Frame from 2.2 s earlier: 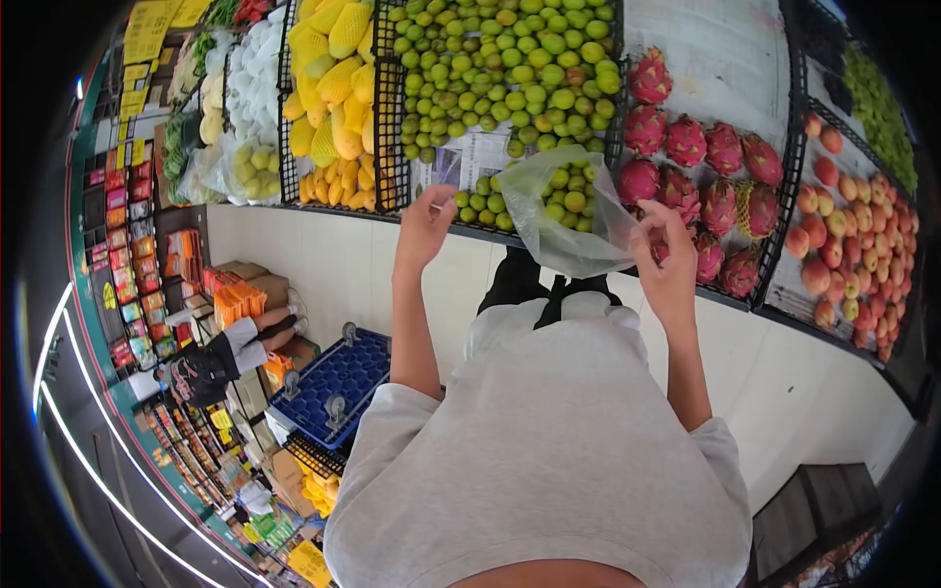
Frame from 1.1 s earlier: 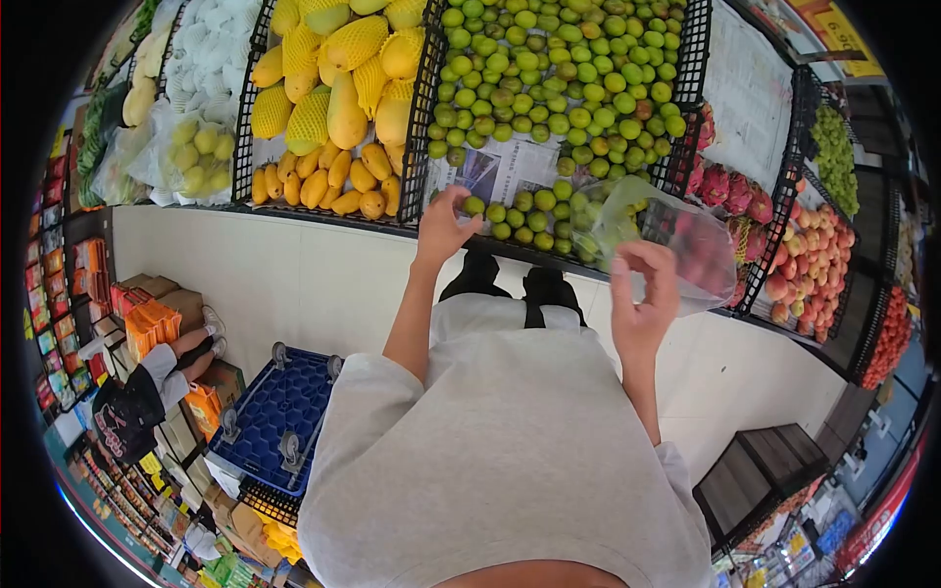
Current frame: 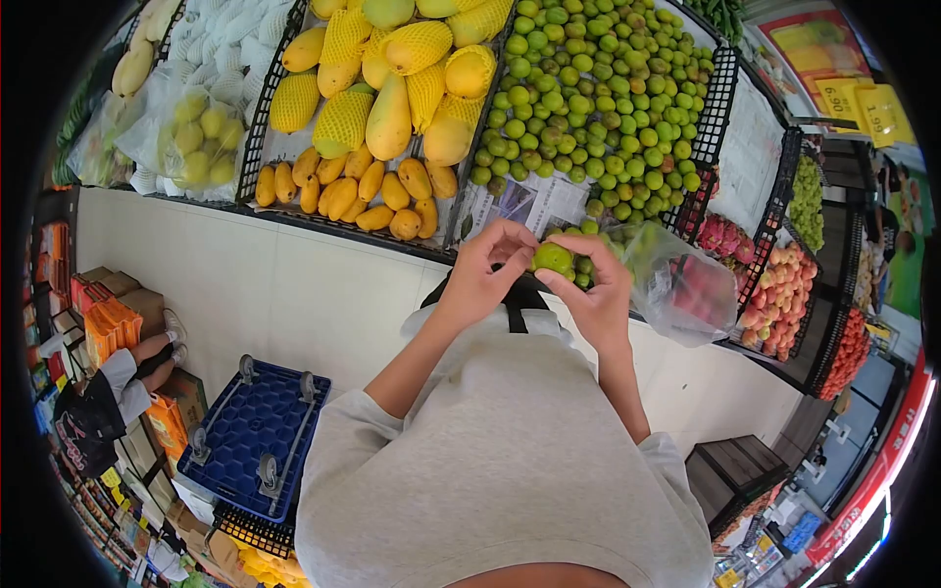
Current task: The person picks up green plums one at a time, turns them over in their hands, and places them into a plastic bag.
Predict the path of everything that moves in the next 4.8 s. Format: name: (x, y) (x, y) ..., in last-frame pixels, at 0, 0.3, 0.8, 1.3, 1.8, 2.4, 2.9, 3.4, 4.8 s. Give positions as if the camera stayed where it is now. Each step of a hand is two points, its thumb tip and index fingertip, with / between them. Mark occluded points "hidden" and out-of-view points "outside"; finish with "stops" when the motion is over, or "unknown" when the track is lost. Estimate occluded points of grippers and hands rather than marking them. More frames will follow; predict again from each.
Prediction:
green plum: (553, 260) (547, 261) (587, 260) (690, 333) (657, 290) hidden hidden hidden hidden
green plum: hidden hidden hidden (537, 248) (537, 248) (537, 248) (562, 244) (593, 239) (519, 294)
left hand: (530, 252)/(533, 242) (525, 241)/(562, 264) (592, 284)/(605, 237) (688, 342)/(715, 322) (655, 298)/(663, 280) (735, 236)/(732, 221) (532, 249)/(521, 231) (593, 255)/(590, 229) (495, 272)/(537, 287)
right hand: (540, 272)/(557, 240) (531, 276)/(549, 239) (603, 278)/(600, 249) (697, 334)/(691, 317) (738, 323)/(751, 321) (737, 317)/(743, 309) (745, 324)/(742, 339) (692, 325)/(696, 338) (512, 315)/(523, 276)

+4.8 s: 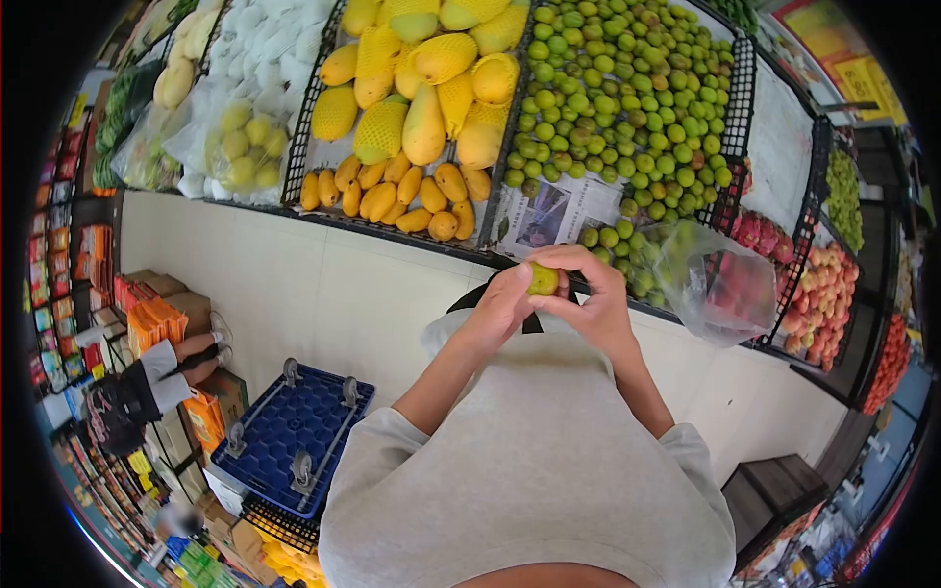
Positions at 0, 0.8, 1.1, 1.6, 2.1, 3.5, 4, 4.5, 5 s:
green plum: (541, 279) (701, 314) (774, 332) (695, 273) hidden hidden hidden hidden hidden
green plum: hidden hidden hidden hidden hidden (611, 261) (578, 275) (574, 273) (628, 286)
left hand: (516, 257)/(561, 275) (717, 273)/(687, 331) (793, 319)/(761, 331) (688, 280)/(690, 261) (716, 234)/(713, 219) (598, 242)/(606, 264) (562, 242)/(591, 261) (553, 247)/(592, 263) (618, 271)/(635, 288)
right hand: (535, 301)/(543, 261) (745, 320)/(758, 319) (786, 320)/(806, 323) (768, 316)/(770, 315) (777, 309)/(780, 304) (607, 280)/(631, 250) (554, 284)/(570, 249) (551, 283)/(566, 249) (612, 295)/(641, 264)

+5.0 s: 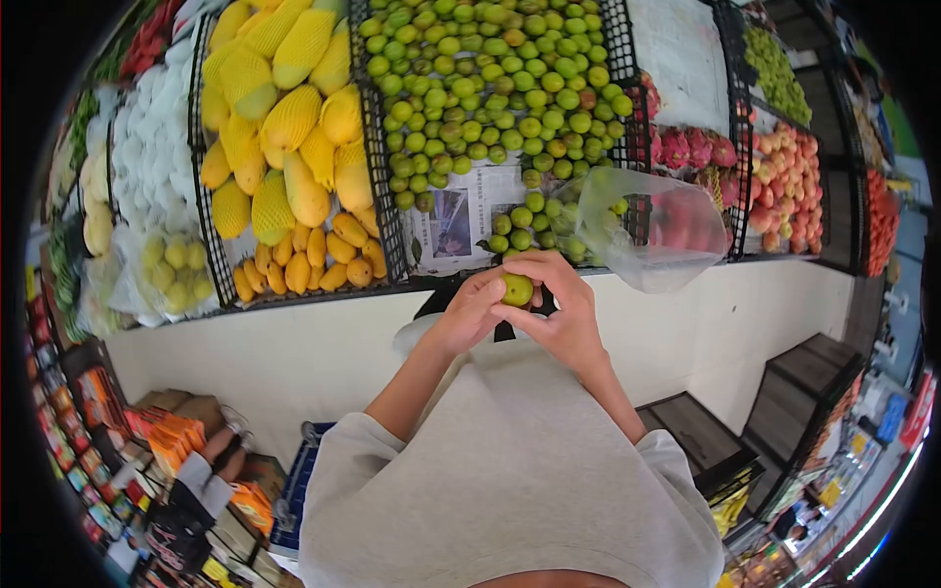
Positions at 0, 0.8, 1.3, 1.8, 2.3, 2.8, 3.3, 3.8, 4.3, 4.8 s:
green plum: hidden hidden hidden hidden (494, 227) (467, 235) (445, 219) (407, 233) (431, 251) (526, 260)
left hand: (497, 278)/(531, 283) (618, 241)/(625, 225) (659, 233)/(662, 215) (550, 131)/(552, 138) (505, 235)/(483, 222) (489, 235)/(476, 225) (419, 212)/(454, 206) (377, 234)/(417, 227) (407, 248)/(437, 245) (531, 287)/(518, 240)
right hand: (499, 306)/(514, 266) (546, 400)/(527, 367) (733, 455)/(680, 452) (725, 466)/(657, 444) (668, 456)/(635, 441) (470, 424)/(457, 402) (450, 241)/(454, 203) (398, 255)/(397, 215) (424, 271)/(420, 235) (548, 247)/(512, 247)

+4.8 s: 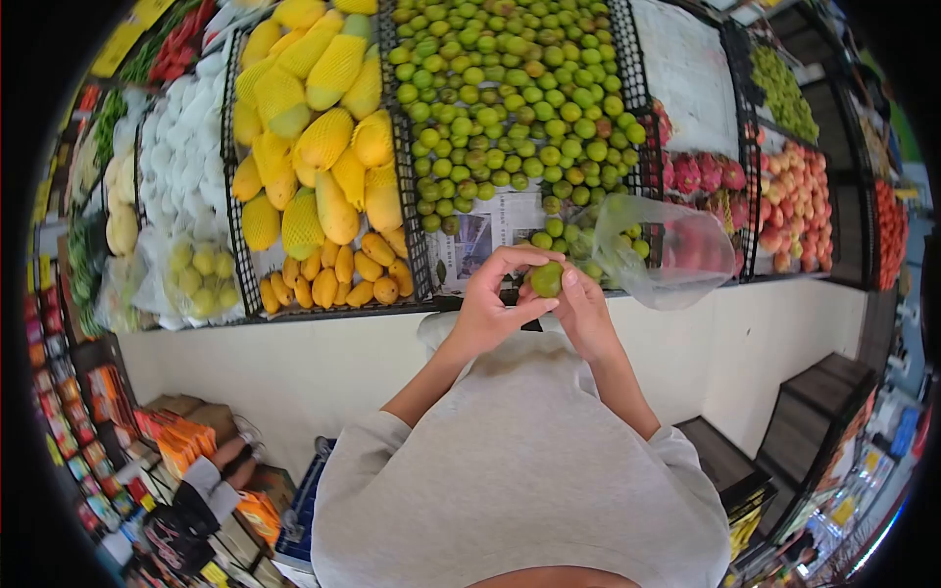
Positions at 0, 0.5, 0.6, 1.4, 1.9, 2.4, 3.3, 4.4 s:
green plum: (547, 279) (666, 286) (694, 273) hidden hidden hidden hidden hidden
green plum: hidden hidden hidden hidden hidden hidden (493, 237) (445, 268)
left hand: (551, 304)/(540, 261) (665, 302)/(685, 268) (692, 291)/(700, 257) (627, 249)/(629, 222) (592, 210)/(584, 196) (529, 266)/(531, 243) (473, 234)/(495, 228) (411, 256)/(447, 247)
right hand: (567, 268)/(534, 268) (672, 280)/(656, 271) (704, 282)/(691, 275) (733, 270)/(742, 262) (742, 254)/(749, 250) (736, 258)/(747, 258) (511, 262)/(521, 237) (437, 292)/(429, 254)

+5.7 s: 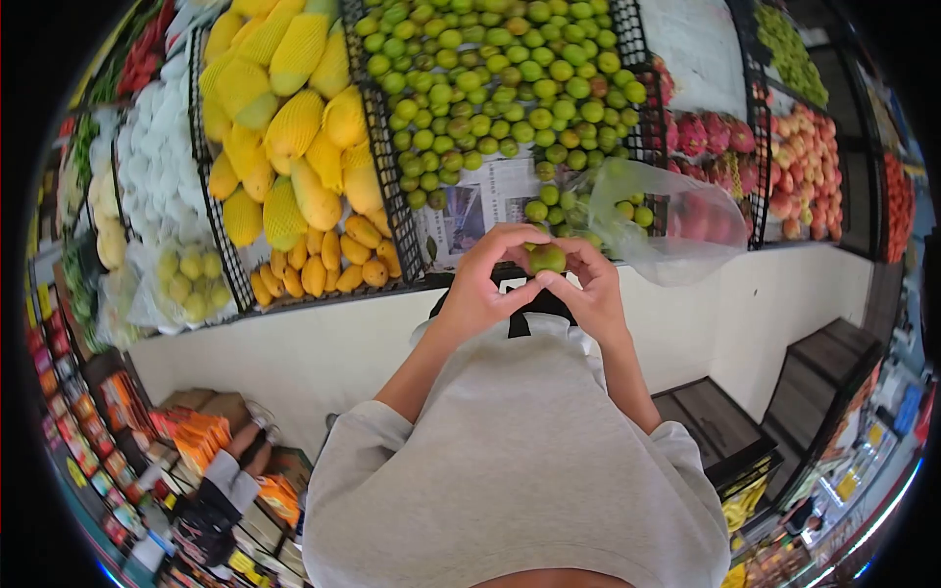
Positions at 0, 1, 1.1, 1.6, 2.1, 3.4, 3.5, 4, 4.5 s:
green plum: hidden hidden hidden hidden (529, 252) (538, 246) (526, 253) (481, 259) (510, 253)
left hand: (540, 279)/(542, 237) (653, 222)/(664, 200) (645, 205)/(653, 186) (611, 164)/(600, 155) (531, 262)/(519, 246) (543, 267)/(529, 231) (532, 273)/(509, 248) (475, 284)/(453, 270) (485, 266)/(485, 248)
right hand: (539, 276)/(547, 247) (735, 236)/(752, 226) (740, 232)/(753, 224) (745, 205)/(750, 199) (748, 194)/(754, 188) (534, 268)/(542, 229) (517, 271)/(528, 234) (471, 282)/(485, 238) (500, 274)/(511, 235)

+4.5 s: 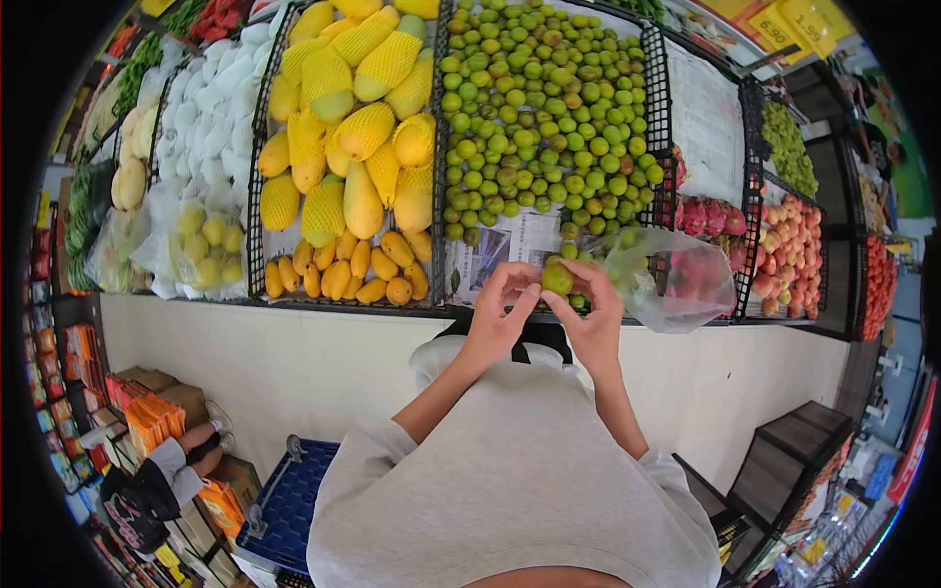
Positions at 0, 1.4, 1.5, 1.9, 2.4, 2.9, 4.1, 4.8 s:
green plum: hidden hidden hidden hidden hidden (548, 271) (605, 361) (656, 392)
left hand: (535, 286)/(536, 273) (636, 278)/(636, 253) (637, 269)/(633, 249) (666, 218)/(658, 217) (554, 292)/(531, 274) (557, 278)/(544, 259) (591, 376)/(612, 361) (640, 378)/(650, 366)
right hand: (547, 295)/(563, 264) (737, 321)/(747, 314) (740, 320)/(749, 313) (740, 322)/(744, 316) (745, 326)/(746, 325) (721, 320)/(727, 316) (606, 365)/(601, 340) (642, 397)/(673, 386)

